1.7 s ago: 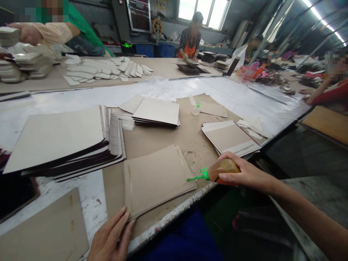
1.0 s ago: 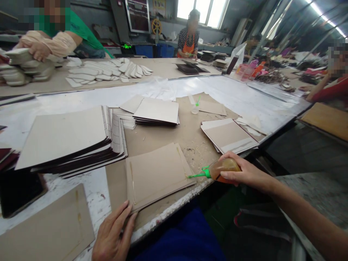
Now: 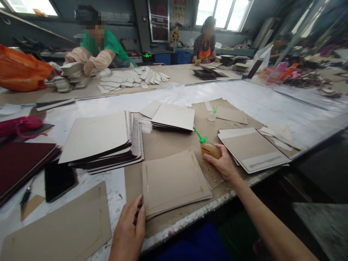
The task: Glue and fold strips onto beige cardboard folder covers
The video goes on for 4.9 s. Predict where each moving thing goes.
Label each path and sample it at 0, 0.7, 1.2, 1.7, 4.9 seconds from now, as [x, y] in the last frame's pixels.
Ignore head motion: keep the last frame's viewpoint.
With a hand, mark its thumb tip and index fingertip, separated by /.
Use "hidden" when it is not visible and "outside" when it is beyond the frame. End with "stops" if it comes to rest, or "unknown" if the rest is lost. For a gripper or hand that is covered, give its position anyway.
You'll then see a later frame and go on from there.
amber glue bottle with green nozzle: [210, 151] [214, 160] [214, 163] [214, 163] [210, 194]
beige cardboard sheet: [174, 181] [174, 181] [173, 180] [174, 183] [99, 138]
left hand: [143, 208]/[142, 196] [140, 208]/[143, 195] [138, 211]/[143, 194] [137, 211]/[142, 195] [157, 226]/[155, 207]
right hand: [205, 155]/[212, 146] [209, 165]/[219, 157] [204, 179]/[200, 177] [205, 188]/[202, 180] [207, 196]/[207, 178]

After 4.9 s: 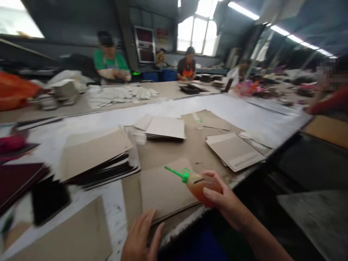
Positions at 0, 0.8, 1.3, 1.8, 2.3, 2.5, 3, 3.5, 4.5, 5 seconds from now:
amber glue bottle with green nozzle: [202, 187] [165, 174] [161, 170] [163, 172] [165, 179] [168, 188] [173, 203] [191, 202] [238, 190] [214, 161]
left hand: [159, 231]/[156, 213] [142, 231]/[143, 217] [143, 232]/[142, 218] [143, 231]/[142, 217] [142, 232]/[141, 219] [142, 231]/[142, 219] [143, 231]/[142, 221] [144, 231]/[143, 222] [148, 233]/[145, 220] unknown
right hand: [200, 189]/[199, 177] [166, 180]/[167, 166] [163, 176]/[164, 164] [165, 178]/[165, 165] [168, 186]/[166, 172] [172, 195]/[167, 180] [177, 213]/[171, 194] [193, 211]/[188, 194] [237, 195]/[233, 182] [212, 165]/[212, 157]

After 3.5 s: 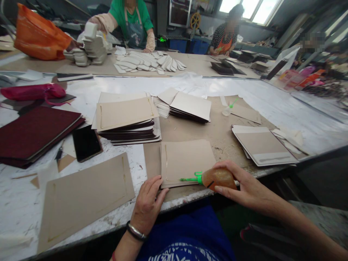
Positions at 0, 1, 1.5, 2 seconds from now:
amber glue bottle with green nozzle: [217, 179] [267, 184] [243, 151] [256, 164]
right hand: [216, 188]/[213, 172] [265, 188]/[262, 175] [241, 154]/[242, 146] [254, 168]/[251, 158]

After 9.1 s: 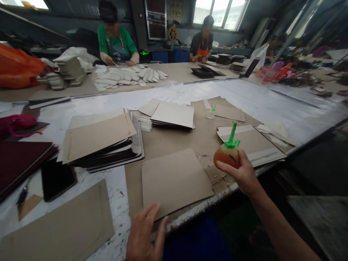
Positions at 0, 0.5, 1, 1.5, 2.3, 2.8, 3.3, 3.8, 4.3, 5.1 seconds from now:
amber glue bottle with green nozzle: [226, 157] [221, 173] [224, 172] [249, 172] [219, 174] [189, 199] [188, 194] [186, 165] [174, 157] [174, 152]
beige cardboard sheet: [175, 181] [175, 180] [177, 176] [159, 138] [176, 173] stops
left hand: [168, 218]/[162, 208] [159, 213]/[148, 192] [148, 205]/[154, 191] [124, 142]/[124, 141] [149, 189]/[144, 178] [196, 209]/[190, 186] [182, 197]/[188, 184] [162, 212]/[161, 194] [149, 212]/[152, 198] [150, 214]/[152, 199]
right hand: [218, 161]/[225, 149] [219, 176]/[220, 164] [221, 173]/[222, 161] [243, 177]/[246, 161] [214, 180]/[215, 164] [186, 217]/[189, 180] [188, 204]/[196, 175] [180, 171]/[191, 152] [172, 161]/[175, 147] [170, 157]/[175, 144]

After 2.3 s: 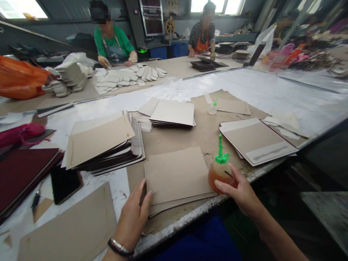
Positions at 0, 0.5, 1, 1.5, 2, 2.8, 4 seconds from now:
amber glue bottle with green nozzle: [221, 175] [188, 203] [187, 198] [185, 167] [173, 158] [173, 153] [182, 189]
left hand: [149, 192]/[145, 181] [194, 215]/[190, 189] [178, 203]/[187, 188] [163, 215]/[161, 197] [151, 215]/[153, 201] [151, 216]/[153, 201] [151, 218]/[151, 206]
right hand: [216, 181]/[217, 164] [186, 221]/[188, 182] [187, 208]/[195, 177] [178, 173]/[190, 153] [171, 163]/[174, 148] [168, 159]/[173, 145] [180, 198]/[180, 177]

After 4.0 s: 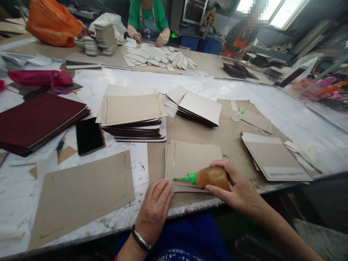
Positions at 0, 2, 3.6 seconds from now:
amber glue bottle with green nozzle: [211, 178] [265, 161] [236, 150]
left hand: [170, 195]/[173, 184] [167, 198]/[174, 189] [175, 189]/[170, 173]
right hand: [208, 185]/[210, 167] [255, 164]/[260, 154] [230, 153]/[236, 146]

